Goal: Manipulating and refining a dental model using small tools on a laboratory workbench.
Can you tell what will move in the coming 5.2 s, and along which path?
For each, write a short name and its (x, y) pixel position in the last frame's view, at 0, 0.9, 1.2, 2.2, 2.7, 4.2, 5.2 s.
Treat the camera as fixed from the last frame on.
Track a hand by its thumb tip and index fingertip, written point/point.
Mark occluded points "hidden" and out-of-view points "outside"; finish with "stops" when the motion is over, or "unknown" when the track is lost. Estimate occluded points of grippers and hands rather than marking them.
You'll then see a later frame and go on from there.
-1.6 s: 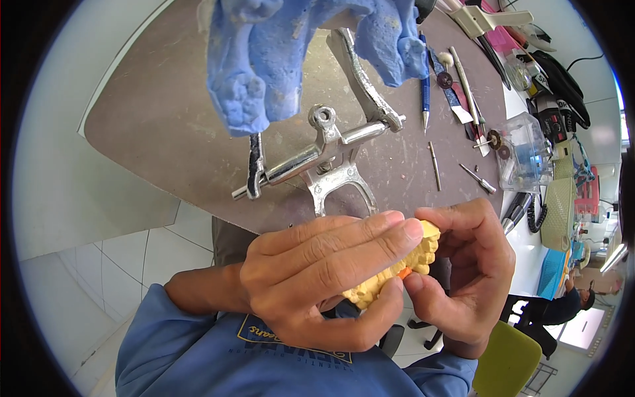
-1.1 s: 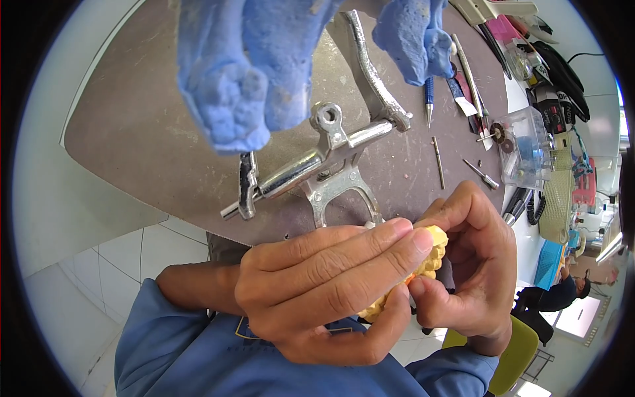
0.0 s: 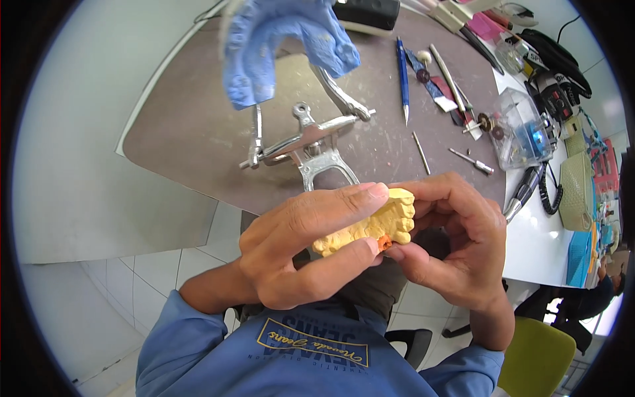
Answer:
yellow dental model: (372, 226) (316, 175) (316, 173) (304, 215) (307, 221) (382, 183) (398, 192)
tiny dark screw: (468, 152) (468, 152) (468, 152) (468, 152) (468, 152) hidden (471, 189)
left hand: (375, 252)/(372, 243) (318, 227)/(287, 175) (320, 224)/(285, 175) (298, 255)/(311, 179) (316, 250)/(311, 188) (386, 234)/(393, 204) (391, 233)/(393, 184)
right hand: (387, 258)/(392, 189) (322, 191)/(349, 170) (323, 188)/(349, 168) (319, 238)/(352, 209) (320, 245)/(351, 213) (487, 146)/(484, 139) (474, 187)/(489, 176)

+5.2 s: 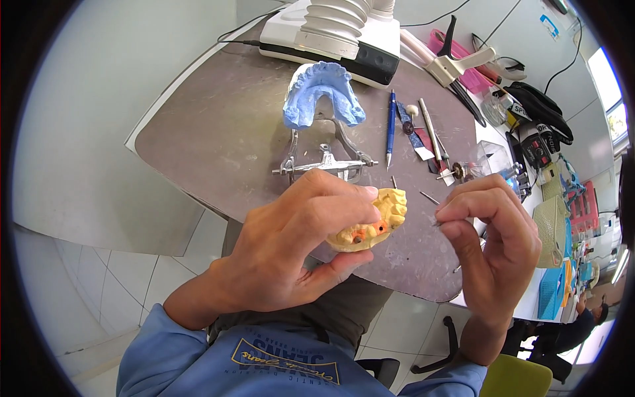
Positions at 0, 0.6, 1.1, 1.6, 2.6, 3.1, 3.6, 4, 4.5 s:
yellow dental model: (373, 220) (368, 226) (371, 225) (370, 225) (379, 227) (400, 236) (394, 237) (354, 222) (345, 220)
tiny dark screw: (436, 223) (395, 226) (401, 227) (403, 228) (410, 231) (398, 231) (387, 231) (377, 232) hidden
left hand: (365, 255)/(369, 212) (369, 255)/(370, 204) (373, 254)/(375, 198) (374, 255)/(376, 195) (382, 258)/(380, 196) (388, 263)/(399, 217) (383, 263)/(391, 215) (359, 257)/(354, 192) (351, 255)/(349, 179)
right hand: (437, 221)/(449, 212) (391, 229)/(406, 213) (408, 234)/(408, 222) (411, 233)/(405, 217) (419, 241)/(416, 224) (428, 247)/(436, 233) (414, 250)/(419, 237) (389, 235)/(400, 196) (387, 233)/(391, 219)

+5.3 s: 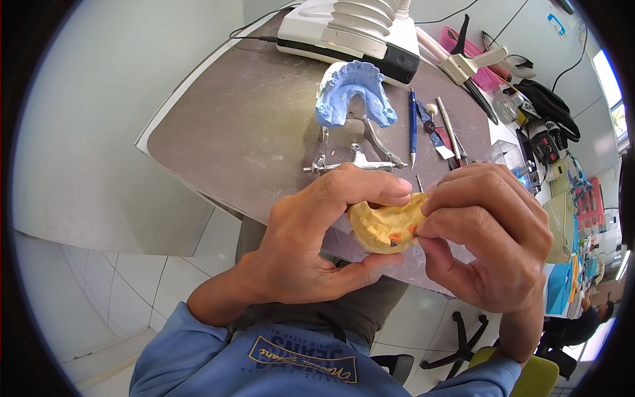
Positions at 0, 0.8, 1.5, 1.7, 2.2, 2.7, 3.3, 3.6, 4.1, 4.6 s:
yellow dental model: (387, 223) (413, 231) (423, 241) (432, 255) (424, 228) (434, 238) (433, 226) stops
left hand: (389, 258)/(394, 183) (411, 262)/(420, 195) (413, 265)/(427, 194) (415, 264)/(440, 201) (413, 258)/(445, 214) (420, 271)/(426, 235) (425, 271)/(430, 230) (424, 273)/(431, 225) (424, 272)/(434, 223) (425, 270)/(435, 221)
right hand: (430, 238)/(435, 225) (451, 243)/(455, 228) (453, 248)/(456, 236) (460, 253)/(465, 239) (451, 254)/(457, 240) (432, 264)/(448, 248) (437, 259)/(448, 250) (442, 260)/(450, 248) (436, 267)/(444, 257) (435, 273)/(444, 257)

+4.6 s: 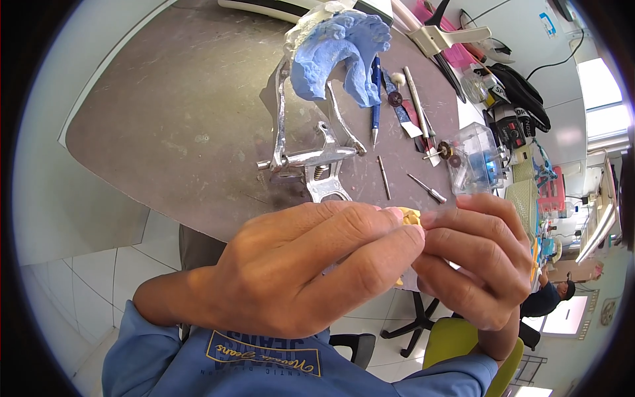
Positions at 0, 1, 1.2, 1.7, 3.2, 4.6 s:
yellow dental model: (408, 222) (401, 223) (400, 222) (379, 221) (364, 231) (368, 228)
small metal screwdriver: (429, 190) (429, 190) (429, 190) (429, 190) (432, 253) (431, 254)
left hand: (393, 277)/(412, 228) (370, 257)/(402, 232) (381, 257)/(401, 231) (363, 249)/(384, 236) (356, 256)/(386, 242) (358, 251)/(385, 236)
right hand: (404, 277)/(417, 262) (400, 249)/(413, 240) (400, 256)/(408, 245) (390, 246)/(403, 232) (444, 257)/(454, 245) (419, 268)/(443, 242)

